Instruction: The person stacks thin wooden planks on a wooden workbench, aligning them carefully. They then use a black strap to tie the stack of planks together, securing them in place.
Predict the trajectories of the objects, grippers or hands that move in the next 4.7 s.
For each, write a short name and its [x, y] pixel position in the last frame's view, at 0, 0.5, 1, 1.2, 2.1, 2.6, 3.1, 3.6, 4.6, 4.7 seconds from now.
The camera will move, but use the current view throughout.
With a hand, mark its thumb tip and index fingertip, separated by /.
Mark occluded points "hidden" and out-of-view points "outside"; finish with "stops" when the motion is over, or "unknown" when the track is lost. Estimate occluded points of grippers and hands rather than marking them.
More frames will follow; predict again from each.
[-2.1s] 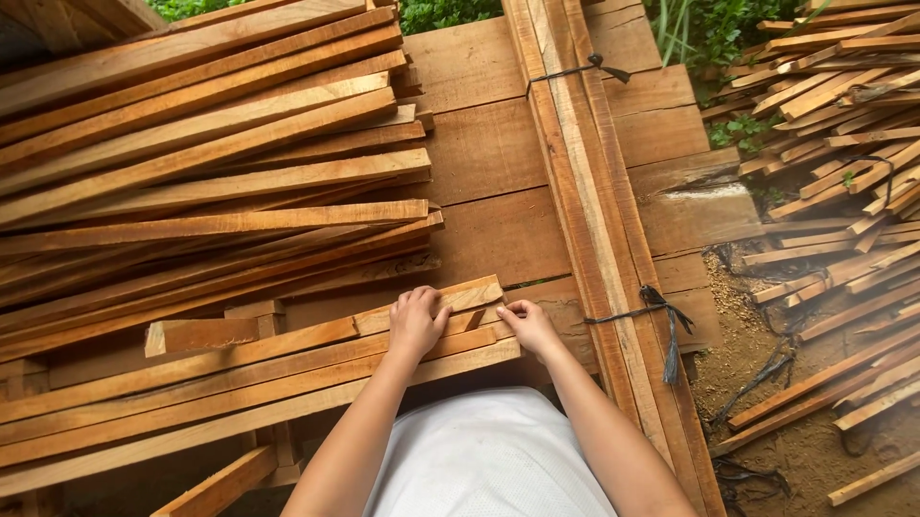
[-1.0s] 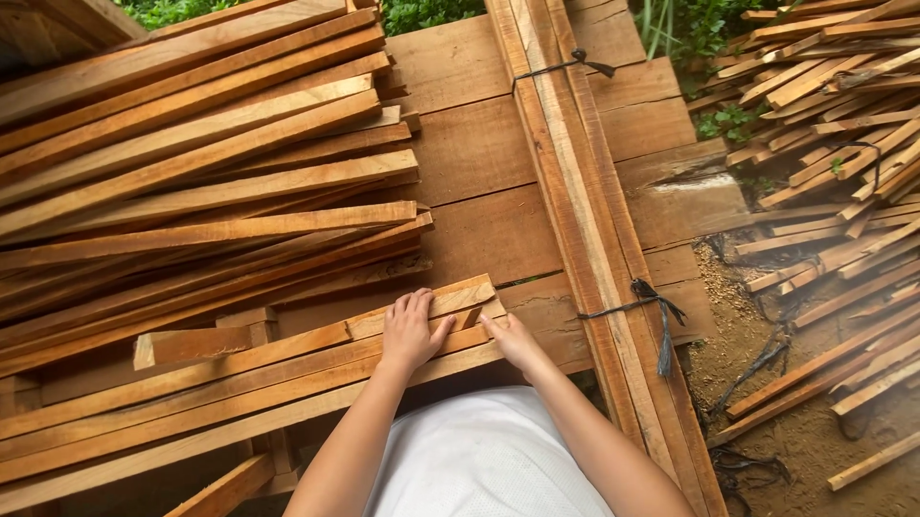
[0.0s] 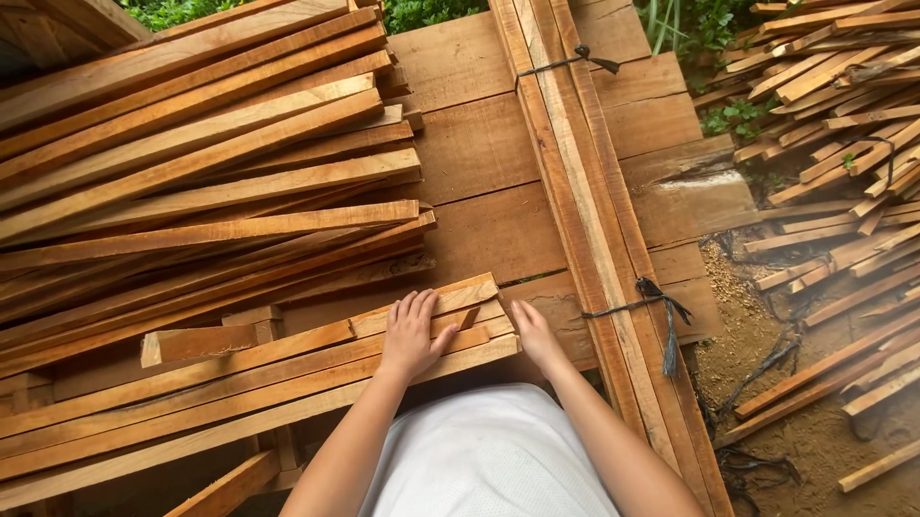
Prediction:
orange wooden plank with square ends: [175, 379] [175, 379] [175, 379] [175, 379] [175, 379] [175, 379] [175, 379] [187, 371] [248, 353] [249, 355]
left hand: [456, 328]/[435, 295] [461, 373]/[457, 323] [457, 374]/[454, 324] [457, 373]/[456, 323] [462, 311]/[447, 283] [460, 306]/[457, 286] [358, 338]/[343, 309] [413, 322]/[405, 304] [494, 299]/[493, 279] [493, 300]/[493, 279]
right hand: [513, 304]/[516, 304] [519, 373]/[525, 335] [513, 373]/[521, 334] [515, 374]/[522, 335] [485, 282]/[492, 280] [491, 291]/[496, 283] [487, 288]/[491, 278] [488, 286]/[493, 278] [499, 267]/[484, 265] [499, 268]/[485, 267]

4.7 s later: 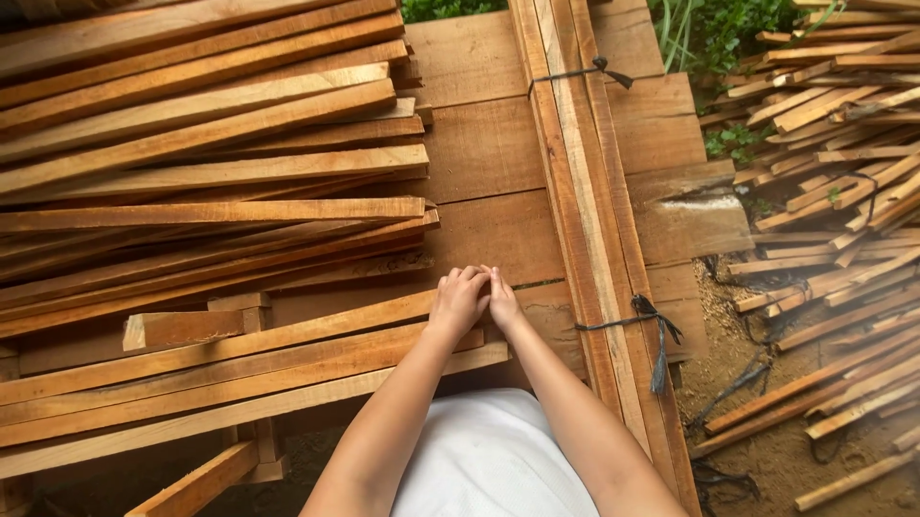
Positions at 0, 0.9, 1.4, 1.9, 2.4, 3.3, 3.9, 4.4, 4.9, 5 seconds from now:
left hand: [487, 300]/[487, 279] [392, 395]/[376, 332] [423, 384]/[411, 323] [429, 380]/[420, 337] [427, 380]/[420, 339] [429, 380]/[421, 340] [431, 377]/[422, 338] [433, 375]/[430, 350] [410, 378]/[406, 358] [401, 382]/[398, 360]
right hand: [494, 269]/[479, 266] [431, 390]/[417, 326] [463, 380]/[449, 320] [507, 316]/[517, 309] [493, 302]/[497, 307] [484, 313]/[492, 310] [507, 323]/[517, 327] [494, 333]/[503, 325] [506, 295]/[502, 300] [493, 298]/[496, 300]

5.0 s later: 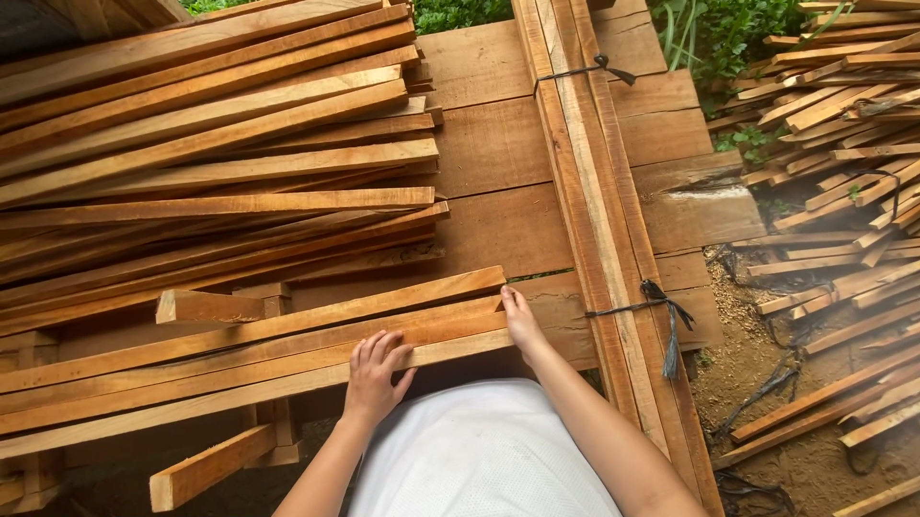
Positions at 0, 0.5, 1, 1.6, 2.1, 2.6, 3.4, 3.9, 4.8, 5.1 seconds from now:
left hand: [413, 371]/[410, 349] [411, 375]/[401, 348] [418, 373]/[404, 353] [444, 312]/[423, 282] [464, 297]/[444, 283] [461, 297]/[444, 279] [460, 302]/[445, 275] [457, 333]/[433, 289] [455, 331]/[433, 288] [453, 326]/[431, 285]
right hand: [502, 287]/[506, 292] [516, 272]/[503, 282] [519, 253]/[503, 261] [515, 264]/[508, 266] [511, 266]/[503, 267] [524, 269]/[509, 279] [525, 293]/[511, 293] [517, 301]/[509, 298] [518, 284]/[511, 294] [519, 281]/[526, 277]

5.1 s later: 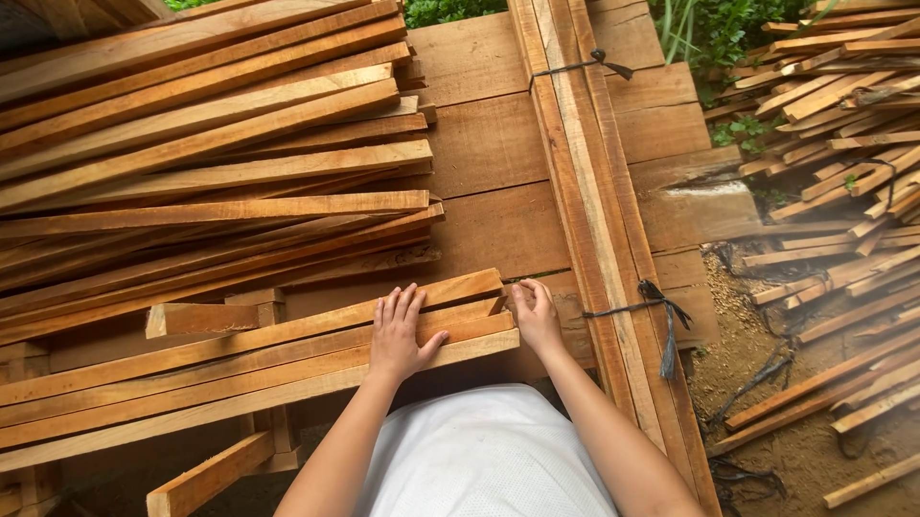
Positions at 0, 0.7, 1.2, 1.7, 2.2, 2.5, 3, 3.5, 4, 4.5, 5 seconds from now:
orange wooden plank with square ends: [256, 337] [214, 349] [197, 346] stops
long pale wooden plank: [263, 396] [263, 396] [263, 396] [263, 396] [263, 396] [263, 396] [244, 400] [250, 403] [249, 395] [239, 389] [249, 395]
left hand: [446, 335]/[423, 293] [385, 326]/[387, 304] [271, 386]/[252, 341] [269, 390]/[251, 350] [190, 431]/[166, 389] [133, 421]/[109, 377] [30, 424]/[82, 430] [25, 399]/[81, 406] [42, 393]/[89, 403] [50, 393]/[107, 402] [54, 394]/[113, 404]
right hand: [512, 289]/[519, 284] [372, 328]/[373, 312] [321, 365]/[339, 321] [320, 360]/[339, 321] [77, 451]/[81, 413] [125, 396]/[142, 355] [190, 386]/[229, 394] [242, 372]/[273, 373] [228, 365]/[268, 379] [195, 367]/[246, 383] [93, 394]/[138, 362]

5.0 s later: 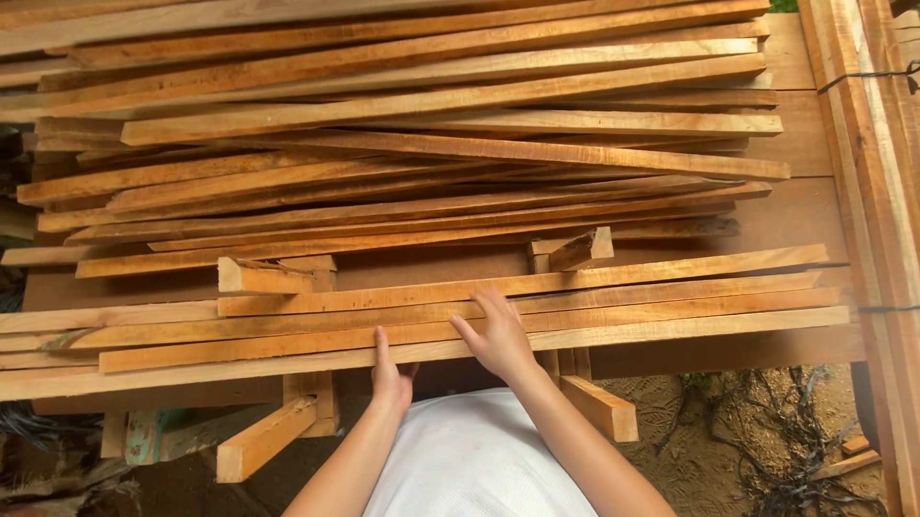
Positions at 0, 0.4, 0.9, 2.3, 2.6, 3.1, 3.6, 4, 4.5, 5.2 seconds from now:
orange wooden plank with square ends: [525, 284] [522, 281] [509, 287] [463, 284] [452, 286] [462, 287] [465, 284] [471, 288] [464, 286] [468, 281]
long pale wooden plank: [427, 350] [428, 357] [423, 379] [392, 362] [383, 361] [390, 360] [393, 360] [394, 360] [388, 351] [379, 346]
left hand: [379, 318]/[388, 339] [394, 315]/[399, 336] [398, 336]/[410, 331] [320, 333]/[346, 324] [339, 328]/[367, 322] [345, 312]/[365, 326] [314, 364]/[348, 345] [320, 365]/[363, 339] [354, 344]/[391, 340] [408, 355]/[409, 297]
right hand: [451, 320]/[471, 295] [419, 300]/[451, 286] [420, 303]/[443, 290] [380, 320]/[379, 268] [449, 371]/[414, 285] [470, 356]/[421, 290] [395, 300]/[436, 291] [398, 300]/[431, 282] [401, 364]/[419, 273] [446, 353]/[432, 288]

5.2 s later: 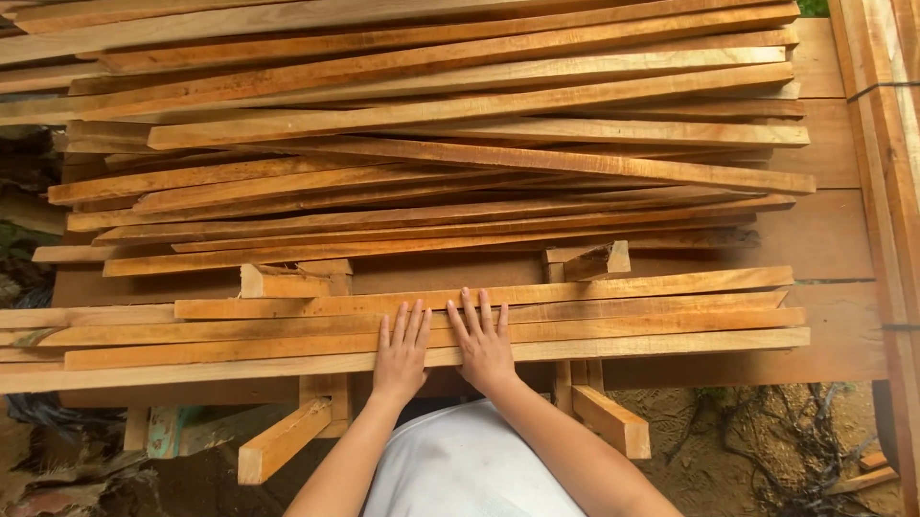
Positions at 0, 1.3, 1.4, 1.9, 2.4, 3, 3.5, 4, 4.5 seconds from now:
left hand: [424, 368]/[428, 311] [314, 364]/[309, 327] [307, 372]/[287, 317] [266, 379]/[278, 324] [261, 376]/[278, 322] [255, 366]/[261, 321] [257, 364]/[261, 321] [200, 388]/[197, 357] [50, 406]/[34, 381]
right hand: [463, 369]/[451, 303] [380, 390]/[370, 321] [349, 383]/[342, 324] [348, 380]/[314, 324] [343, 381]/[315, 321] [330, 376]/[303, 321] [327, 378]/[304, 321] [251, 358]/[263, 316] [15, 389]/[14, 385]

